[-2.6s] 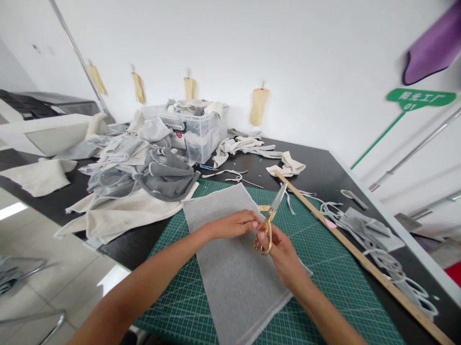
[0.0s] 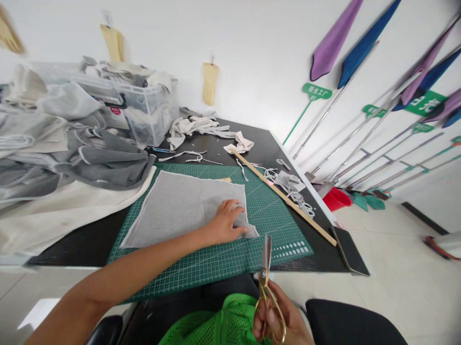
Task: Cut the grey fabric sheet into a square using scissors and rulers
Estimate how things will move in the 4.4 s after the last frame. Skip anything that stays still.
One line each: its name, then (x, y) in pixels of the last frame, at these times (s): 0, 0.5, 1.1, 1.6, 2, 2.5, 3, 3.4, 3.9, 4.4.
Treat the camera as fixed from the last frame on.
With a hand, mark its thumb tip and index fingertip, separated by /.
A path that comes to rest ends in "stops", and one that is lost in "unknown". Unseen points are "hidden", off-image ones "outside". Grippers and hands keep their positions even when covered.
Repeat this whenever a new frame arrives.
gold-handled scissors: (265, 283) (262, 277) (259, 271) (258, 268) (258, 269) (258, 271) (258, 270) (257, 269) (257, 261) (257, 263)
left hand: (247, 231)/(246, 214) (245, 253)/(245, 242) (245, 256)/(245, 244) (244, 254)/(243, 244) (245, 254)/(242, 244) (244, 254)/(242, 244) (251, 258)/(247, 243) (246, 246)/(245, 247) stops

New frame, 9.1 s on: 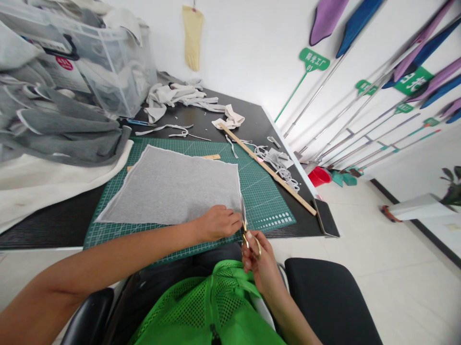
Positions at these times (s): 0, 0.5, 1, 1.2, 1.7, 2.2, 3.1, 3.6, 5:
left hand: (238, 225)/(234, 226) (237, 225)/(234, 226) (237, 226)/(234, 227) (237, 226)/(234, 227) (238, 226)/(235, 227) (239, 228)/(235, 228) (239, 229)/(237, 228) (216, 198)/(208, 187) unknown

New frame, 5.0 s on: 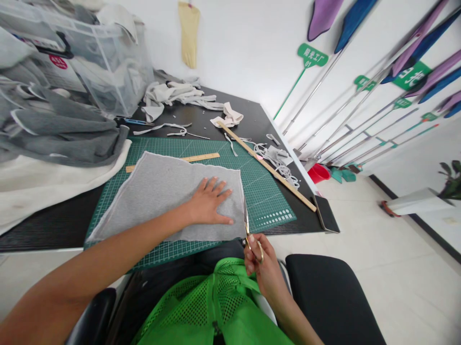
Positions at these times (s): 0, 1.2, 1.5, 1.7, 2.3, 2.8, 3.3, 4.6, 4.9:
gold-handled scissors: (248, 230) (247, 233) (247, 234) (247, 228) (246, 223) (246, 224) (246, 218) (245, 222) (245, 223)
right hand: (250, 236)/(251, 245) (248, 242)/(247, 246) (248, 243)/(247, 247) (249, 235)/(249, 243) (248, 230)/(248, 237) (248, 230)/(249, 238) (248, 223)/(250, 232) (247, 228)/(247, 234) (246, 230)/(246, 236)

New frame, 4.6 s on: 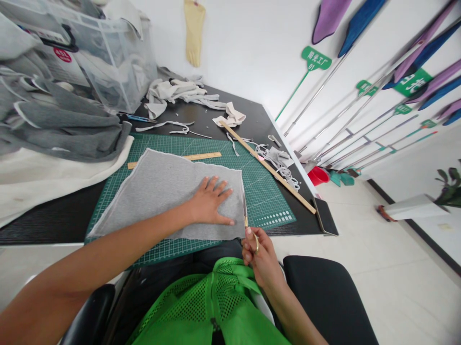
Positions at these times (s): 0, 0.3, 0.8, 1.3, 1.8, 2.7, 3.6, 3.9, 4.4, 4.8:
gold-handled scissors: (246, 222) (246, 224) (246, 216) (245, 215) (245, 218) (245, 211) (245, 213) (245, 208) stops
right hand: (248, 228)/(248, 234) (247, 230)/(247, 236) (248, 220)/(249, 229) (249, 219)/(248, 228) (247, 224)/(247, 230) (248, 214)/(249, 224) (246, 215)/(248, 224) (246, 210)/(248, 220) stops

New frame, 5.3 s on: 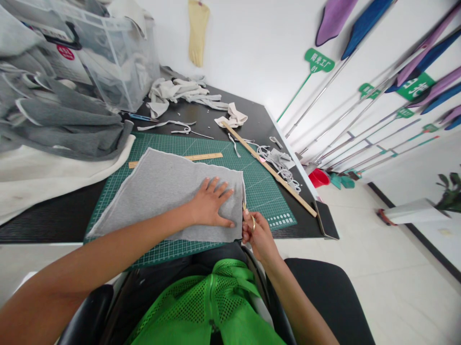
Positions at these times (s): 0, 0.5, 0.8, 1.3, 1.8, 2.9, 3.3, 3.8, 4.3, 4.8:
gold-handled scissors: (245, 208) (244, 208) (244, 210) (245, 210) (247, 226) (244, 221) (245, 223) (245, 223) (245, 226) (245, 227)
grey fabric sheet: (174, 196) (174, 195) (173, 195) (179, 200) (178, 227) (173, 230) stops
left hand: (234, 227)/(233, 191) (234, 227)/(232, 190) (234, 225)/(232, 191) (216, 191)/(210, 180) (216, 213)/(202, 198) (233, 201)/(238, 184) stops
right hand: (245, 210)/(247, 218) (244, 212)/(246, 219) (243, 214)/(245, 219) (244, 214)/(245, 220) (249, 231)/(248, 234) (248, 226)/(248, 234) (248, 227)/(248, 235) (247, 229)/(244, 228) (247, 231)/(244, 229) (247, 233)/(245, 231)

